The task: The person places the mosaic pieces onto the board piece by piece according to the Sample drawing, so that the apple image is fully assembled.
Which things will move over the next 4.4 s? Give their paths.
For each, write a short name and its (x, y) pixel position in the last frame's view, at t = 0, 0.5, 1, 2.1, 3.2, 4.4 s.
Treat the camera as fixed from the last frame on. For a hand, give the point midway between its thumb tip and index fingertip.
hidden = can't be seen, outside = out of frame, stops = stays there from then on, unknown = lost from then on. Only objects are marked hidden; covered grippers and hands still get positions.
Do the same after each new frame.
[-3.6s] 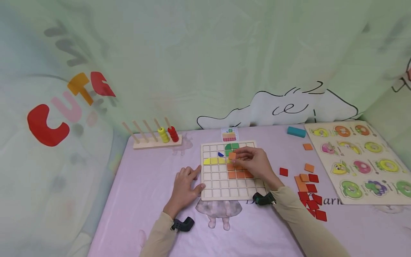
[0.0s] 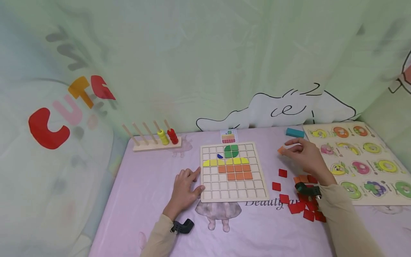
orange square tile: (282, 151) (243, 161) (224, 171) (223, 176) stops
orange square tile: (308, 169) (308, 169) (308, 169) (308, 169) (307, 168) (296, 165)
right hand: (291, 147) (252, 161) (234, 172) (232, 175) (308, 167) (299, 162)

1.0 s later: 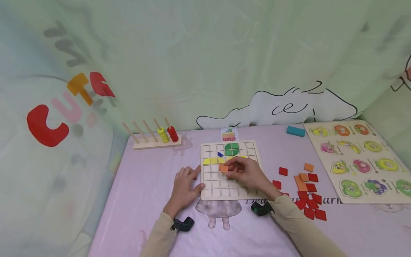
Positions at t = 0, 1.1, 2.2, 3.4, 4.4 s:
orange square tile: (308, 167) (308, 167) (308, 167) (297, 164) (250, 157)
right hand: (235, 171) (232, 174) (308, 166) (300, 161) (259, 152)

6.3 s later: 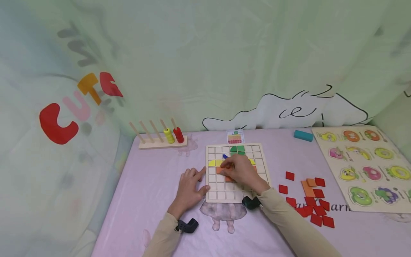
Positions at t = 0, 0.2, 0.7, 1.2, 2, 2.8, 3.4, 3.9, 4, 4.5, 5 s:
orange square tile: (311, 182) (311, 182) (312, 183) (312, 183) (261, 169) (222, 174) (220, 178) stops
orange square tile: (306, 184) (306, 184) (306, 184) (306, 184) (306, 184) (306, 184) (306, 184) (306, 184) (306, 184) (306, 186) (294, 177)
right hand: (230, 170) (230, 169) (281, 167) (320, 183) (271, 167) (232, 176) (231, 178) (255, 175) (272, 176) (315, 186) (298, 175)

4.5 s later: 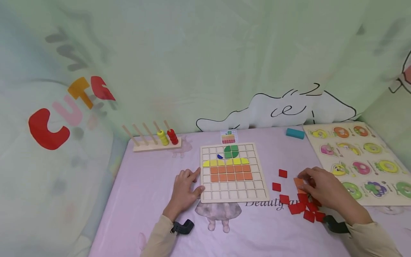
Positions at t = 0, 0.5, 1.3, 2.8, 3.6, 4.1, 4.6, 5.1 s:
orange square tile: (299, 183) (286, 174) (230, 163) (207, 171) stops
orange square tile: (302, 190) (302, 190) (302, 190) (302, 190) (302, 191) (302, 191) (299, 188) (275, 172)
right hand: (307, 183) (291, 173) (240, 164) (216, 170) (268, 171) (311, 190) (307, 187) (283, 169)

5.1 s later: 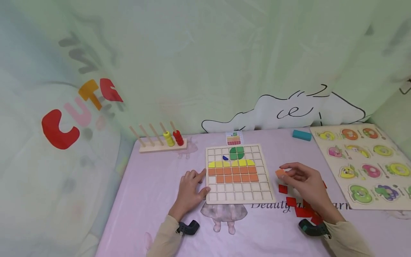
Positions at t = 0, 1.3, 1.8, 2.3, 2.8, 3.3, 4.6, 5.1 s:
orange square tile: (281, 173) (213, 179) stops
red square tile: (289, 176) (289, 176) (289, 176) (289, 176) (289, 176) (289, 176) (275, 166) (232, 177)
right hand: (289, 170) (223, 179) (224, 179) (228, 178) (228, 178) (242, 171) (280, 164) (242, 178)

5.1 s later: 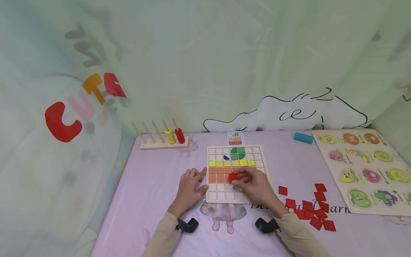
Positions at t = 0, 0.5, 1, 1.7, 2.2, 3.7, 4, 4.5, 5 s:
red square tile: (232, 177) (213, 186) stops
red square tile: (283, 191) (283, 191) (283, 191) (283, 190) (284, 190) (221, 186) stops
right hand: (243, 178) (223, 187) (224, 187) (262, 183) (289, 191) (231, 187) (232, 187) (257, 184) (299, 204)

